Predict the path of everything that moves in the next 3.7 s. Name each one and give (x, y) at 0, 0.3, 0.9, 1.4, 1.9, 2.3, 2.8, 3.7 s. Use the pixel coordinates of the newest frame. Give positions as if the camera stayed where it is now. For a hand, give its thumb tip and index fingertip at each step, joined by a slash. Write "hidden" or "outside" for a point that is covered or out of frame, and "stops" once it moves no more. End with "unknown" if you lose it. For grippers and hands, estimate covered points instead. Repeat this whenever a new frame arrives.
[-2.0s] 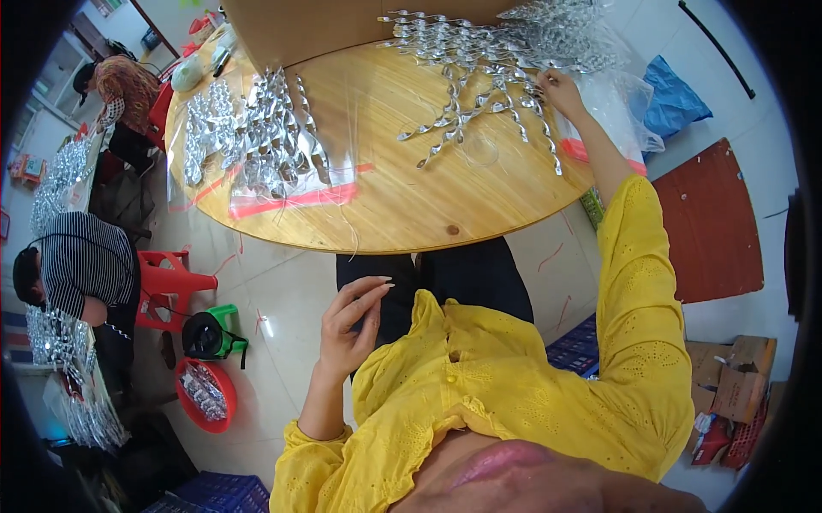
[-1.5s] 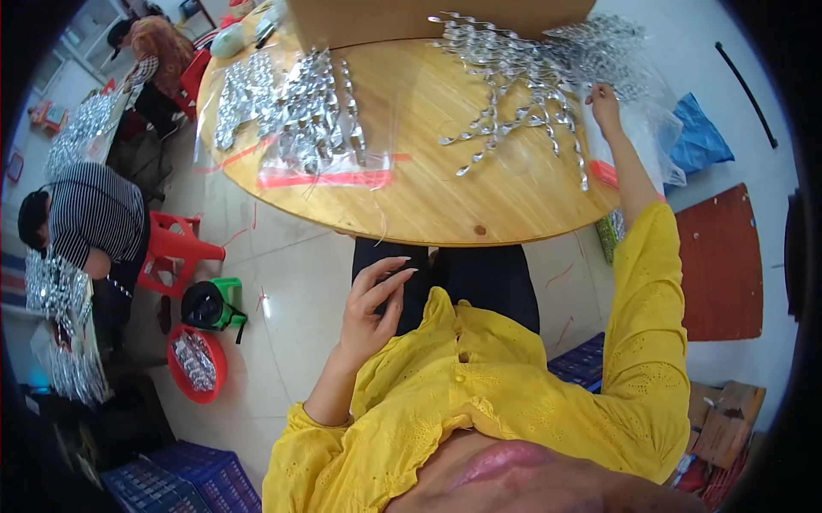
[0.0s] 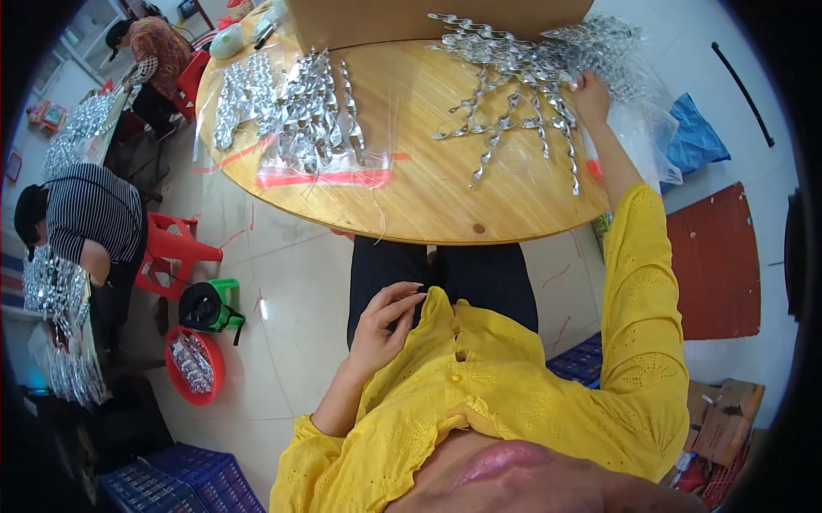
silver spiral rod: (552, 71) (551, 80) (605, 55) (458, 268) (384, 275) (384, 274) (390, 271) (389, 287)
thin white string: hidden hidden hidden hidden hidden hidden (397, 227) (394, 279)
left hand: (409, 310)/(423, 298) (409, 312)/(423, 298) (418, 308)/(432, 295) (374, 270)/(389, 252) (368, 228)/(398, 233) (381, 238)/(402, 238) (386, 241)/(409, 244) (389, 251)/(413, 243)
right hand: (577, 80)/(581, 77) (576, 90)/(581, 91) (649, 43)/(650, 46) (491, 209)/(493, 205) (422, 230)/(412, 213) (419, 222)/(424, 216) (412, 235)/(417, 226) (406, 243)/(418, 169)

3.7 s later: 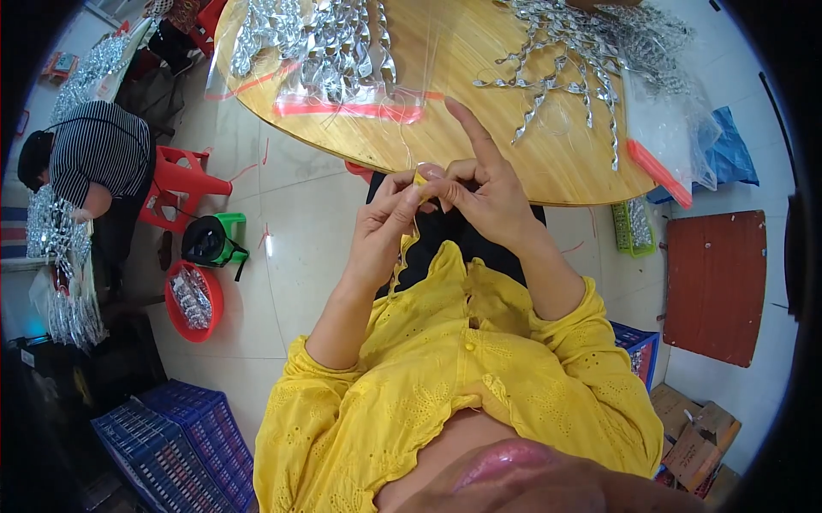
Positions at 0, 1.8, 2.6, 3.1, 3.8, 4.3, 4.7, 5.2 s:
silver spiral rod: (408, 233) (394, 232) (433, 212) (432, 209) (355, 216) hidden hidden hidden
thin white string: (416, 224) (452, 104) (467, 107) (463, 83) (468, 95) (438, 133) (448, 146) (442, 169)
left hand: (414, 193)/(442, 188) (376, 102)/(384, 106) (464, 80)/(473, 87) (478, 82)/(488, 88) (465, 135)/(469, 100) (431, 149)/(439, 144) (434, 156)/(445, 160) (429, 170)/(434, 180)
right hand: (435, 186)/(458, 108) (525, 83)/(519, 78) (490, 91)/(488, 78) (486, 82)/(480, 69) (488, 131)/(529, 111) (487, 150)/(484, 135) (466, 189)/(439, 146) (462, 169)/(458, 158)

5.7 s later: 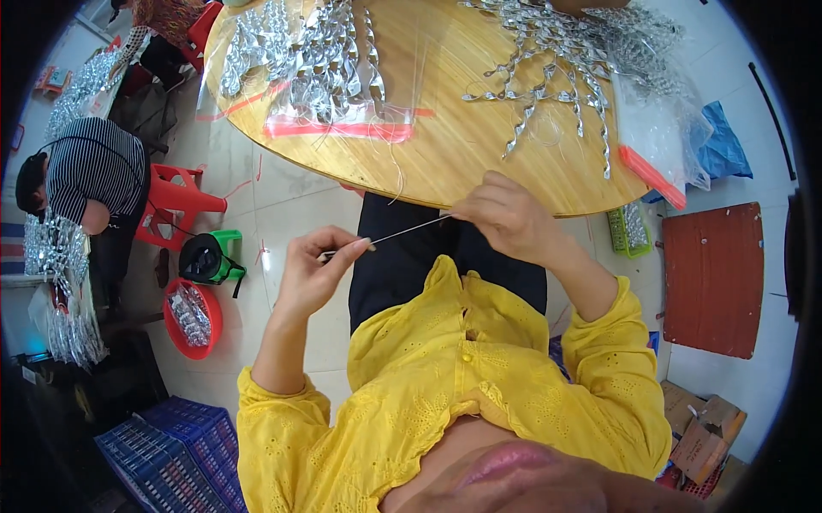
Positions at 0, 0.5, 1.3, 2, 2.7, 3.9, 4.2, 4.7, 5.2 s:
silver spiral rod: hidden hidden (294, 90) (314, 72) hidden hidden hidden hidden hidden
thin white string: (408, 230) (434, 221) (265, 172) hidden hidden hidden hidden hidden hidden
left hand: (368, 244)/(364, 250) (329, 284)/(327, 287) (291, 112)/(316, 86) (294, 102)/(317, 83) (340, 144)/(388, 119) (425, 205)/(457, 195) (432, 173)/(457, 159) (459, 88)/(475, 70) (534, 60)/(549, 38)
right hand: (477, 211)/(469, 209) (558, 164)/(560, 160) (524, 242)/(527, 229) (554, 203)/(557, 196) (567, 166)/(573, 164) (665, 119)/(658, 113) (655, 119)/(654, 106) (567, 153)/(562, 152) (558, 160)/(557, 162)

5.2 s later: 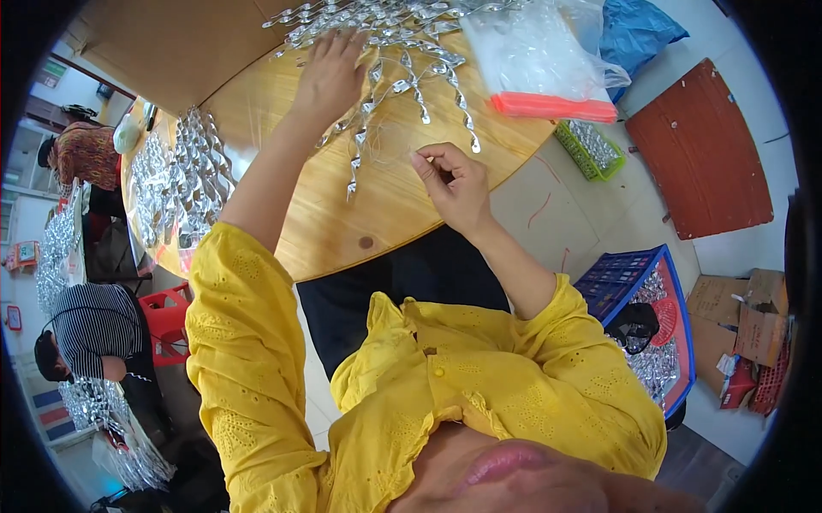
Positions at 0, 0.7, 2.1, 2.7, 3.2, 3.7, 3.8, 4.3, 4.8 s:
silver spiral rod: hidden hidden hidden hidden (378, 4) (203, 318) (268, 347) (312, 333) (313, 333)
thin white string: (402, 154) (399, 150) (391, 151) (387, 158) (393, 156) (355, 215) (347, 228) (309, 293) (300, 284)
left hand: (363, 65)/(363, 34) (414, 48)/(427, 37) (439, 5)/outside (430, 59)/(443, 53) outside (129, 280)/(122, 253) (249, 311)/(248, 296) (288, 297)/(299, 278) (293, 298)/(303, 278)
right hand: (420, 161)/(423, 161) (413, 168)/(417, 167) (408, 164)/(412, 162) (403, 173)/(410, 171) (408, 168)/(412, 165) (423, 160)/(421, 156) (406, 174)/(401, 168) (322, 295)/(320, 292) (316, 295)/(314, 291)

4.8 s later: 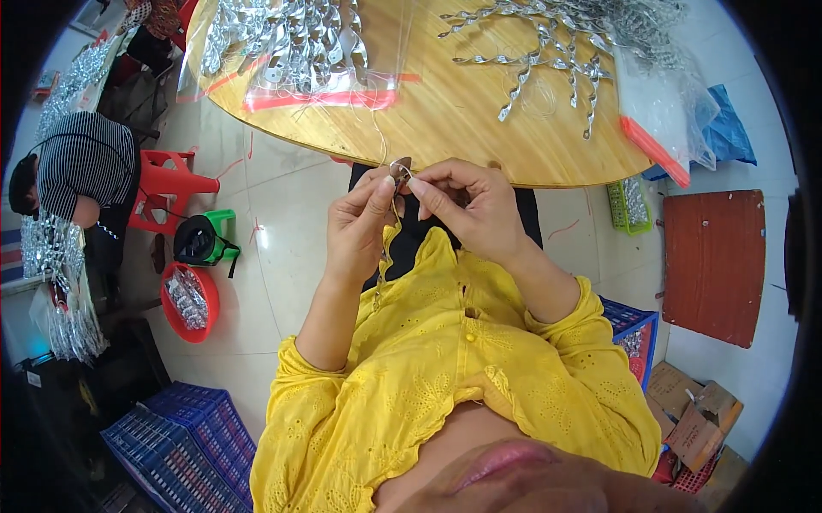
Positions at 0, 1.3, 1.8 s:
thin white string: (407, 173) (407, 202) (434, 165)
left hand: (390, 184)/(405, 170) (391, 196)/(415, 187) (363, 165)/(376, 157)
right hand: (423, 192)/(417, 189) (414, 199)/(426, 141) (479, 170)/(467, 151)

